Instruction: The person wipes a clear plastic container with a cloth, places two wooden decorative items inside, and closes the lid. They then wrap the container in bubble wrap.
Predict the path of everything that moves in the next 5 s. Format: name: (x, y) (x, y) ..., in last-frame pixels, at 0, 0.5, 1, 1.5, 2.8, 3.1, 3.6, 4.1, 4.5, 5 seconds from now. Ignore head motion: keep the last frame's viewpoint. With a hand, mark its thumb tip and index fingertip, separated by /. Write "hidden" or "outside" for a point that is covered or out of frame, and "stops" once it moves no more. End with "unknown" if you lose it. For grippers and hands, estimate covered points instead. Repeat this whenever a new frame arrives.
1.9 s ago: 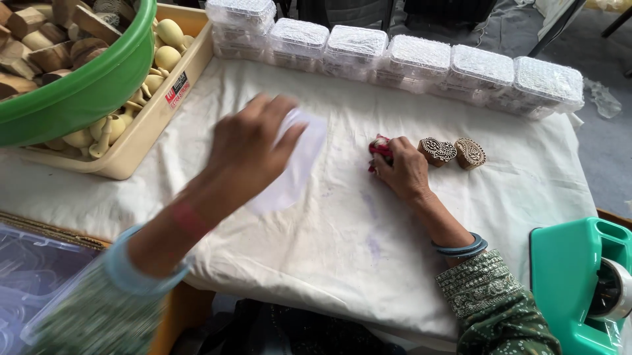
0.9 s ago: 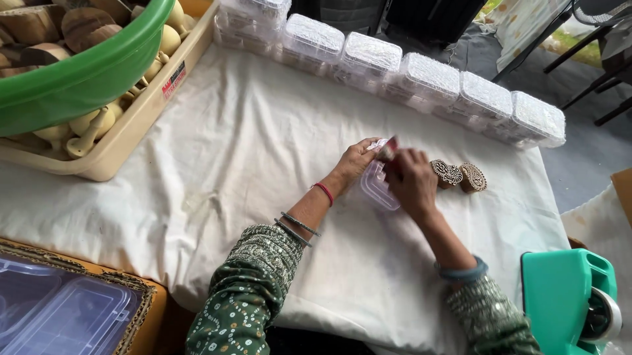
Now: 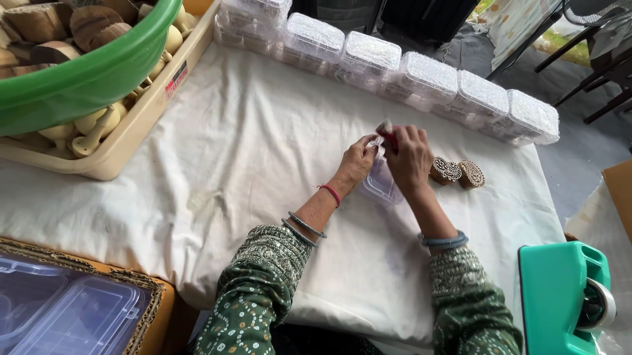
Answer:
clear plastic container with hinged lid: (381, 181) (396, 154) (408, 150) (430, 150) (417, 165) (409, 163) (406, 159) (403, 157) (419, 163) (409, 159)
red and green patterned cloth: (387, 136) (385, 172) (425, 167) (413, 159) (454, 166) (447, 165) (424, 164) (423, 164) (436, 181) (430, 171)
left hand: (375, 147)/(380, 137) (383, 145)/(378, 134) (409, 182)/(396, 137) (395, 172)/(399, 156) (405, 181)/(406, 155) (394, 172)/(395, 153) (395, 170)/(400, 155) (400, 169)/(403, 147) (414, 176)/(415, 149) (398, 165)/(403, 135)
right hand: (385, 144)/(396, 136) (378, 188)/(384, 173) (432, 157)/(432, 150) (407, 175)/(412, 163) (462, 154)/(459, 147) (446, 161)/(447, 155) (428, 174)/(429, 162) (425, 167)/(428, 159) (453, 154)/(445, 147) (429, 164)/(430, 160)

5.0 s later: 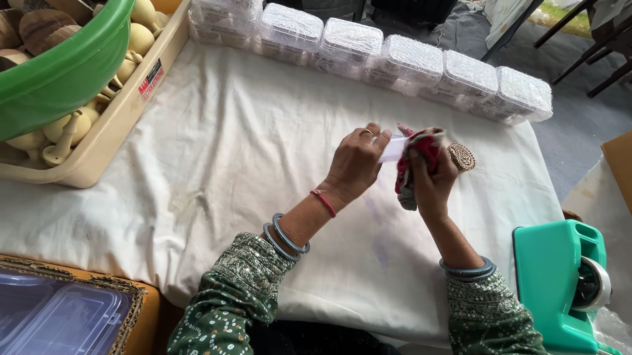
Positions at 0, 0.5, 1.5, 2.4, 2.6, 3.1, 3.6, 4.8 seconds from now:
clear plastic container with hinged lid: (393, 149) (392, 155) (382, 158) (394, 159) (388, 156) (374, 139) (367, 128) (360, 126)
red and green patterned cloth: (415, 160) (420, 159) (410, 152) (439, 157) (432, 158) (413, 166) (379, 155) (370, 155)
left hand: (383, 156)/(385, 125) (390, 165)/(389, 142) (388, 165)/(387, 143) (386, 158)/(380, 147) (379, 148)/(375, 140) (340, 128)/(347, 128) (331, 130)/(342, 134) (344, 136)/(356, 142)
right hand: (414, 152)/(415, 149) (418, 144)/(419, 139) (399, 158)/(414, 144) (441, 138)/(438, 131) (434, 142)/(432, 133) (418, 149)/(420, 140) (377, 180)/(377, 155) (371, 191)/(362, 168)

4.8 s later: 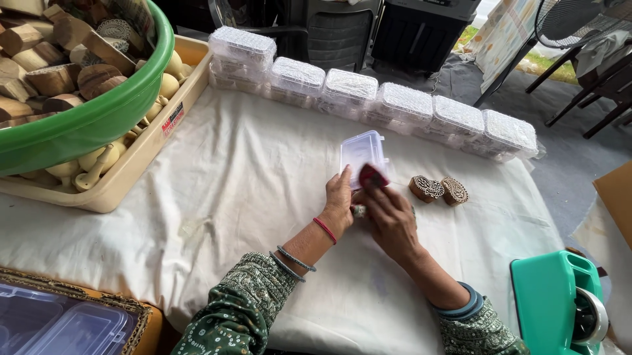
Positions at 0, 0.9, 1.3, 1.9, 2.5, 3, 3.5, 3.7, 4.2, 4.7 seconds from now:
clear plastic container with hinged lid: (361, 156) (376, 158) (385, 170) (384, 175) (376, 162) (394, 173) (372, 166) (372, 169) (379, 176) (381, 175)
red and green patterned cloth: (369, 181) (384, 184) (401, 202) (409, 203) (378, 193) (399, 205) (381, 213) (388, 214) stops
left hand: (347, 165)/(357, 171) (350, 169)/(365, 173) (358, 174)/(372, 177) (352, 172)/(365, 177) (353, 178)/(371, 181) (368, 180)/(378, 187) (340, 157)/(351, 163) (341, 157)/(351, 165) (348, 154)/(356, 158) (376, 189)/(353, 139)
right hand: (371, 216)/(363, 193) (383, 208)/(379, 186) (416, 189)/(417, 164) (427, 183)/(429, 167) (374, 210)/(377, 189) (407, 186)/(407, 177) (387, 220)/(392, 203) (410, 192)/(417, 176) (394, 192)/(395, 169) (404, 184)/(404, 169)

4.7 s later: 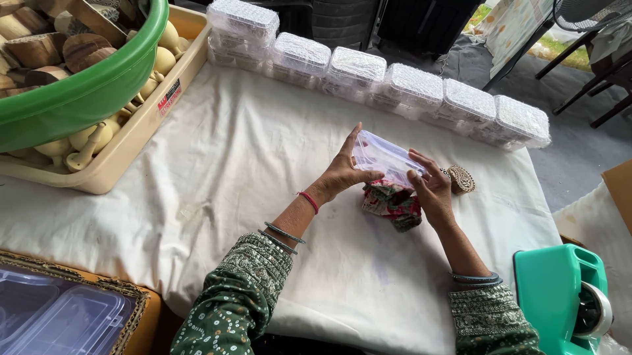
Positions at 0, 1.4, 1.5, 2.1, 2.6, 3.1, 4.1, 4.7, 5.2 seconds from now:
clear plastic container with hinged lid: (386, 161) (345, 129) (345, 130) (355, 141) (341, 131) (345, 135) stops
red and green patterned cloth: (391, 203) (383, 194) (383, 195) (391, 175) (419, 207) (415, 211) (430, 204) (422, 183) (406, 215)
left hand: (381, 176)/(358, 123) (308, 117)/(317, 116) (307, 117)/(316, 116) (326, 123)/(332, 120) (307, 118)/(314, 118) (312, 121)/(318, 121) stops
right hand: (410, 171)/(410, 155) (391, 215)/(397, 165) (391, 212)/(395, 166) (409, 185)/(415, 148) (439, 209)/(442, 178) (423, 204)/(432, 198) (452, 192)/(451, 182) (449, 180)/(454, 165) (425, 184)/(426, 177)

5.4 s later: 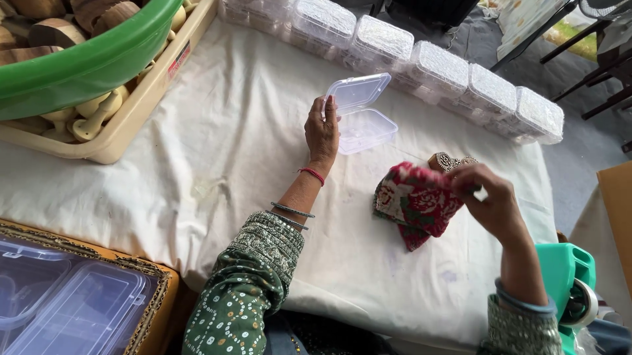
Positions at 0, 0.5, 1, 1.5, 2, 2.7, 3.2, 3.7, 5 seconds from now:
clear plastic container with hinged lid: (361, 117) (364, 119) (372, 127) (375, 109) (382, 153) (378, 172) (378, 164) (380, 159) (384, 134)
red and green patterned cloth: (418, 201) (421, 218) (438, 174) (373, 137) (399, 122) (386, 130) (387, 121) (400, 137) (374, 140)
left hand: (331, 97)/(336, 98) (333, 98)/(337, 98) (344, 104)/(349, 107) (353, 109)/(362, 113) (369, 118)/(375, 131) (374, 125)/(379, 133) (369, 121)/(379, 129) (366, 117)/(376, 125) (363, 114)/(378, 116)
right hand: (455, 187)/(455, 181) (439, 211)/(437, 187) (447, 184)/(449, 165) (363, 147)/(368, 133) (401, 126)/(410, 111) (385, 142)/(388, 122) (375, 148)/(371, 131) (404, 145)/(406, 125) (377, 154)/(375, 146)

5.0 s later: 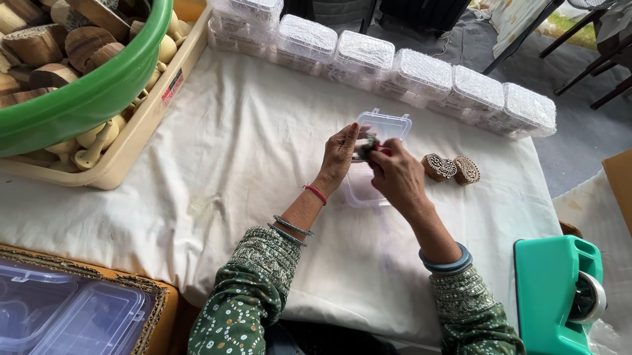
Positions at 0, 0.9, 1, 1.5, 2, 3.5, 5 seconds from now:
clear plastic container with hinged lid: (377, 143) (375, 138) (370, 131) (373, 131) (394, 131) (390, 128) (378, 126)
red and green patterned cloth: (368, 150) (403, 136) (385, 142) (364, 150) (378, 163) (377, 150) (352, 178)
left hand: (354, 126)/(370, 126) (364, 129)/(374, 122) (363, 129)/(371, 119) (354, 127)/(370, 125) (377, 136)/(381, 138) (374, 131)/(378, 138) (345, 119)/(367, 127)
right hand: (373, 163)/(370, 156) (405, 149)/(409, 133) (389, 157)/(391, 141) (356, 176)/(351, 161) (382, 156)/(392, 157) (370, 168)/(368, 158) (359, 164)/(354, 153)

